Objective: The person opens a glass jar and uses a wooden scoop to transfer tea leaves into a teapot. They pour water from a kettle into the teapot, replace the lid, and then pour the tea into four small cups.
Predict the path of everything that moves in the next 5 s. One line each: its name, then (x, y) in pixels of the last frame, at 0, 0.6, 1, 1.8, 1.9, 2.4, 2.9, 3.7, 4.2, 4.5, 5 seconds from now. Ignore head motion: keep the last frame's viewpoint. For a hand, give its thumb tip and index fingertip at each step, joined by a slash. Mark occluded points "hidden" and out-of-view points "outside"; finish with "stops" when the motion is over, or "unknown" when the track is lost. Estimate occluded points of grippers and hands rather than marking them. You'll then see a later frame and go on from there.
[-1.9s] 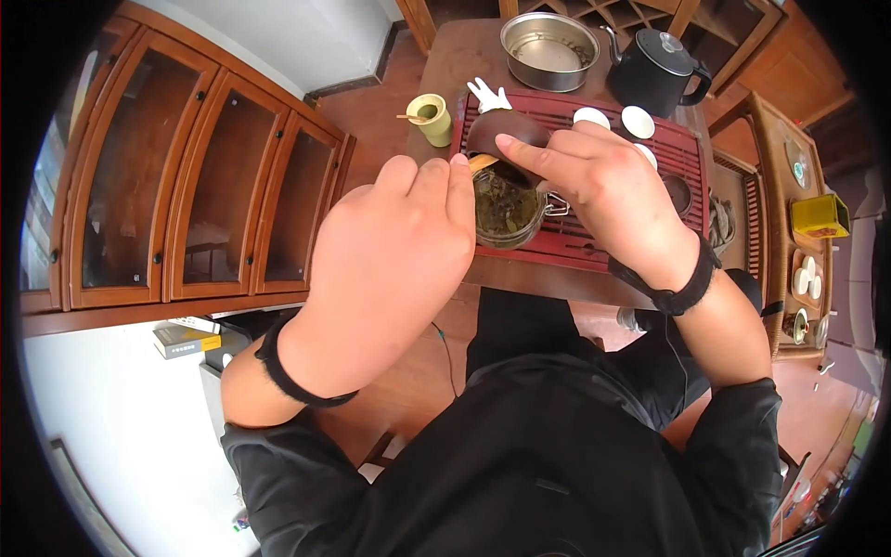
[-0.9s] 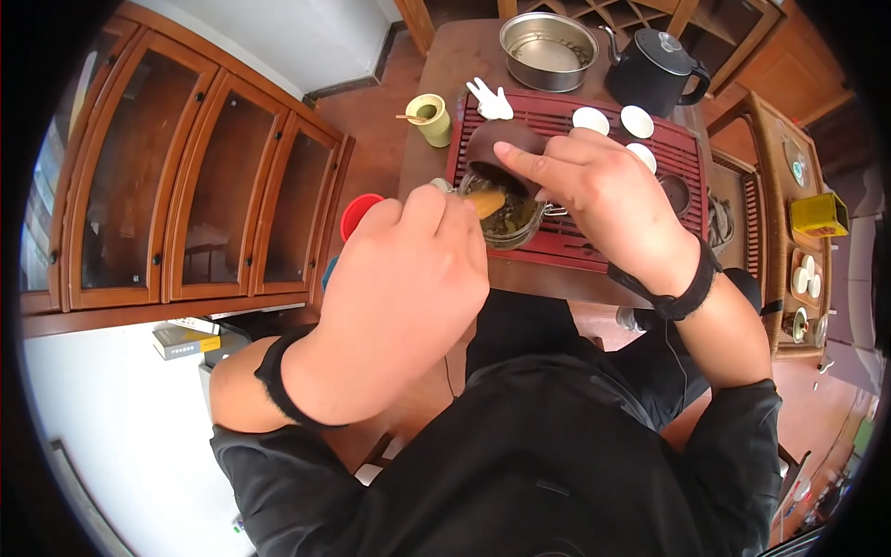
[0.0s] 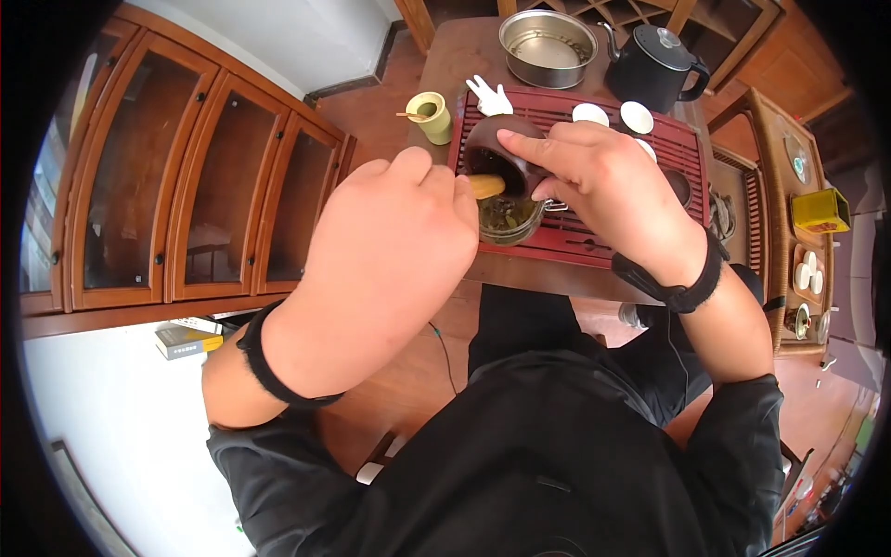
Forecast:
brown clay teapot: (505, 155) (510, 145) (512, 143) (518, 137) (517, 139) (510, 136) (506, 137) (516, 137) (528, 128) (519, 140) (514, 139)
wooden tea scoop: (483, 185) (485, 155) (498, 170) (496, 187) (494, 194) (487, 161) (475, 149) (497, 160) (510, 148) (512, 171) (510, 160)
left hand: (424, 224)/(448, 187) (434, 199)/(456, 161) (418, 208)/(451, 163) (414, 234)/(451, 184) (412, 239)/(450, 188) (442, 198)/(446, 180) (412, 202)/(444, 145) (429, 191)/(462, 148) (442, 180)/(482, 140) (435, 210)/(475, 167) (442, 203)/(483, 156)
right hand: (553, 185)/(513, 141) (551, 185)/(524, 121) (559, 178)/(521, 129) (563, 169)/(523, 132) (566, 173)/(522, 133) (563, 177)/(519, 138) (556, 171)/(514, 131) (561, 170)/(514, 131) (569, 165)/(528, 115) (564, 173)/(517, 130) (563, 177)/(523, 136)

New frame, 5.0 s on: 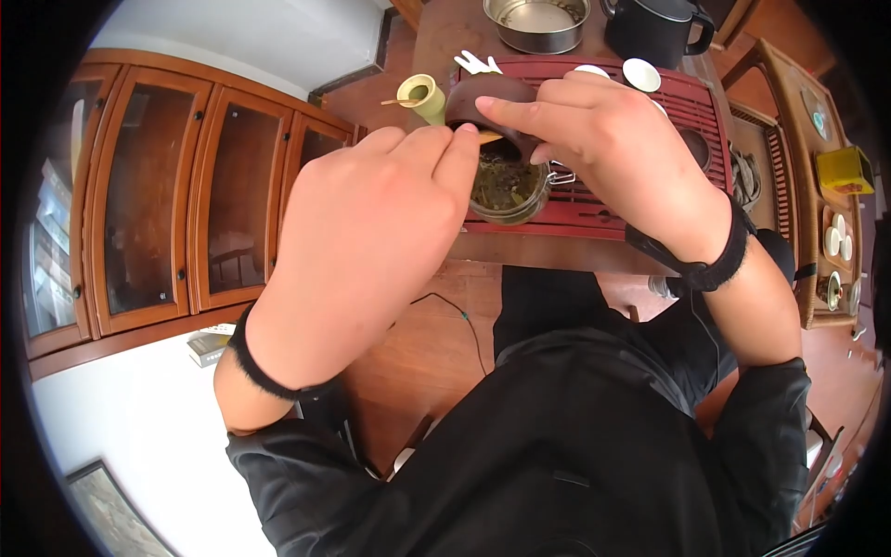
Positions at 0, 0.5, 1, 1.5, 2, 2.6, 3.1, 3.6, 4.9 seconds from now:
brown clay teapot: (490, 113) (482, 132) (480, 121) (477, 124) (481, 119) (487, 123) (491, 114) (499, 105) (509, 95)
wooden tea scoop: (487, 136) (477, 171) (484, 153) (459, 195) (476, 148) (471, 176) (483, 161) (455, 171) (451, 144)
left hand: (419, 194)/(458, 137) (396, 216)/(433, 168) (411, 199)/(446, 150) (382, 248)/(414, 193) (401, 209)/(436, 153) (393, 228)/(426, 174) (402, 224)/(441, 164) (382, 235)/(405, 181) (379, 225)/(401, 169)
right hand: (552, 147)/(499, 108) (553, 161)/(495, 129) (556, 152)/(494, 118) (548, 154)/(487, 124) (548, 149)/(487, 117) (554, 156)/(480, 121) (551, 148)/(498, 104) (542, 140)/(497, 72) (543, 132)/(529, 51)

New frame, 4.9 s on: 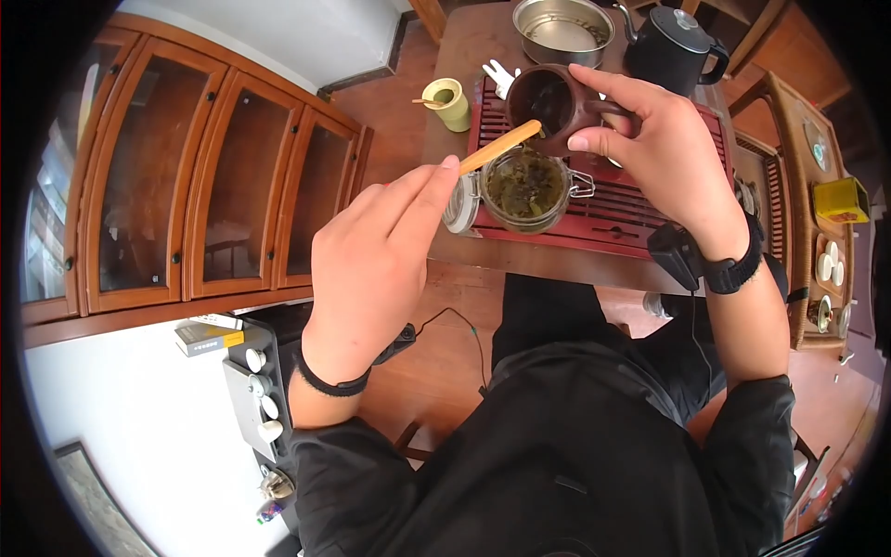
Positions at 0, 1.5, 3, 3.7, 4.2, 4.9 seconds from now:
brown clay teapot: (551, 107) (564, 114) (566, 109) (570, 106) stops
wooden tea scoop: (497, 146) (495, 172) (492, 165) (489, 177) (484, 171) (482, 164)
left hand: (414, 218)/(448, 164) (422, 234)/(455, 190) (427, 231)/(450, 188) (429, 236)/(449, 196) (428, 233)/(444, 194) (432, 226)/(446, 188)
right hand: (580, 145)/(574, 68) (589, 135)/(599, 85) (591, 123)/(602, 79) (599, 120)/(607, 79) stops

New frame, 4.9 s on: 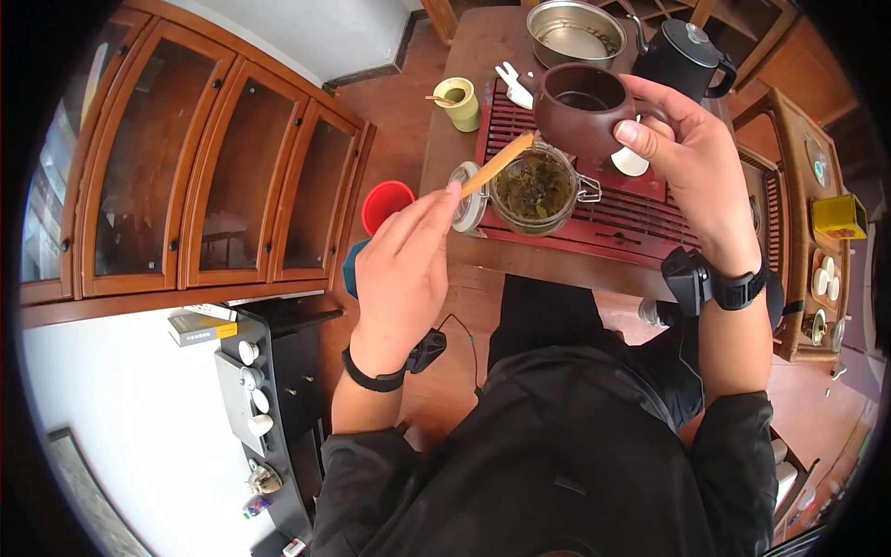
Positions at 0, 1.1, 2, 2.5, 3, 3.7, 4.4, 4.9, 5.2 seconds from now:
brown clay teapot: (582, 109) (579, 121) (743, 150) (725, 142) (691, 222) (672, 218) stops
wooden tea scoop: (496, 164) (510, 191) (505, 183) (520, 190) (512, 194) (515, 189) (511, 180) (498, 175) (489, 173)
left hand: (442, 224)/(459, 186) (442, 241)/(466, 203) (458, 219)/(470, 189) (476, 223)/(489, 191) (467, 232)/(477, 191) (472, 227)/(481, 186) (469, 217)/(477, 180) (458, 215)/(466, 178) (448, 215)/(455, 177)
right hand: (613, 126)/(621, 87) (605, 149)/(611, 97) (754, 170)/(765, 148) (734, 164)/(748, 143) (700, 260)/(720, 214) (682, 250)/(700, 213) (706, 218)/(716, 157) (710, 210)/(717, 168) (707, 213)/(714, 169)

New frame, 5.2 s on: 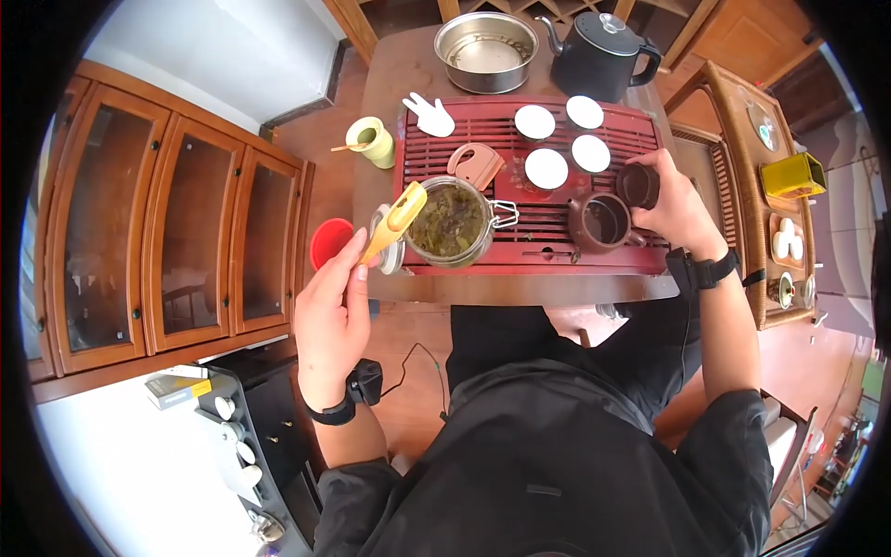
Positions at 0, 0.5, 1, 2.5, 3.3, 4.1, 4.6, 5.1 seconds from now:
brown clay teapot: (600, 221) (600, 221) (595, 223) (634, 130) stops
brown clay teapot lid: (638, 185) (650, 190) (601, 216) (640, 125) stops
wooden tea scoop: (394, 220) (384, 223) (400, 224) (428, 196) (382, 194) (358, 221) (378, 251) (394, 271)
black gooseneck kettle: (597, 58) (597, 58) (597, 58) (597, 58) (598, 56) (668, 12) (706, 172) (649, 211)
left hand: (361, 268)/(361, 230) (351, 272)/(351, 234) (364, 274)/(365, 235) (385, 246)/(391, 206) (349, 245)/(345, 207) (325, 280)/(319, 240) (339, 325)/(332, 277) (363, 351)/(348, 299)
right hand: (638, 210)/(641, 163) (651, 215)/(647, 158) (611, 251)/(599, 185) (650, 136)/(655, 78) (645, 49)/(651, 33) (726, 35)/(716, 32) (782, 180)/(771, 179) (714, 215)/(718, 217)

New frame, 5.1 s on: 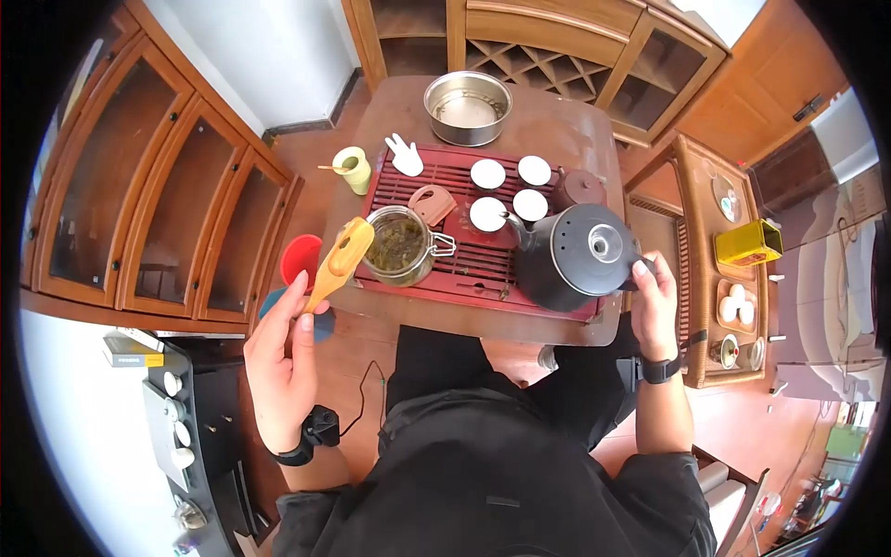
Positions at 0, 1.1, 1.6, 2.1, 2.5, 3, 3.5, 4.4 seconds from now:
wooden tea scoop: (340, 260) (385, 252) (432, 241) (424, 223) (508, 282) (467, 224) (450, 210) (448, 216)
left hand: (304, 317)/(302, 273) (339, 300)/(348, 258) (379, 282)/(391, 240) (376, 278)/(366, 256) (460, 332)/(445, 320) (386, 326)/(374, 324) (358, 305)/(331, 283) (343, 272)/(306, 231)
right hand: (632, 263)/(637, 266) (633, 267)/(637, 243) (642, 252)/(632, 236) (718, 284)/(702, 261) (473, 363)/(472, 302) (449, 260)/(438, 252) (408, 281)/(437, 225) (404, 286)/(430, 223)

